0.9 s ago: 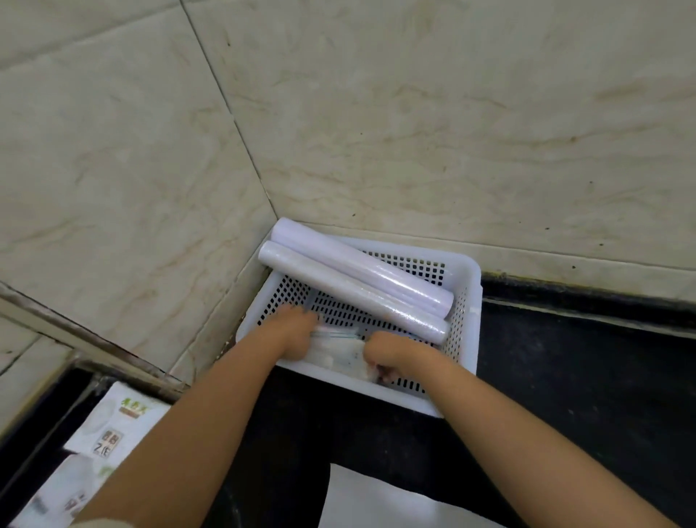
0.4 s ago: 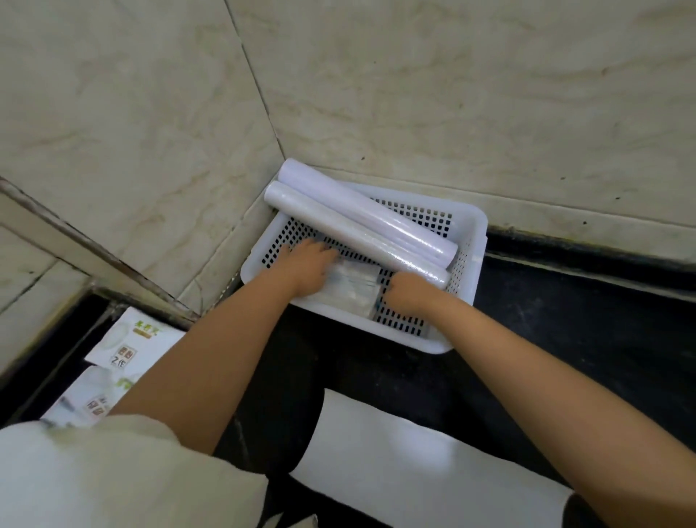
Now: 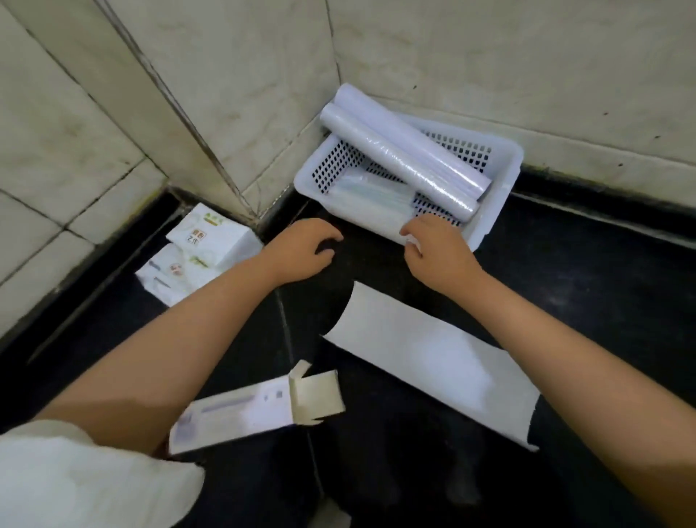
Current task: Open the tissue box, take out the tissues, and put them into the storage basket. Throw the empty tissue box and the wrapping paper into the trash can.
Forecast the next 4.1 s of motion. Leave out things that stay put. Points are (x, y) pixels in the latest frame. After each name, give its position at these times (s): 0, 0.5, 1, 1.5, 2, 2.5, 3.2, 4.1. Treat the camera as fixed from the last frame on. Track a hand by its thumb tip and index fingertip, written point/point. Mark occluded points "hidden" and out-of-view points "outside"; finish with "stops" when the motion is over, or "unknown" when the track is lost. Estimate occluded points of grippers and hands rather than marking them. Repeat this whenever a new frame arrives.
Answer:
open white cardboard box: (252, 410) (243, 435) (447, 454) outside outside hidden hidden hidden
white wrapping paper sheet: (437, 359) (432, 341) (575, 435) outside outside hidden hidden hidden
left hand: (329, 249)/(338, 234) (277, 444)/(277, 377) (513, 487)/(456, 403) outside outside unknown
right hand: (409, 240)/(400, 230) (515, 402)/(532, 353) outside outside outside unknown

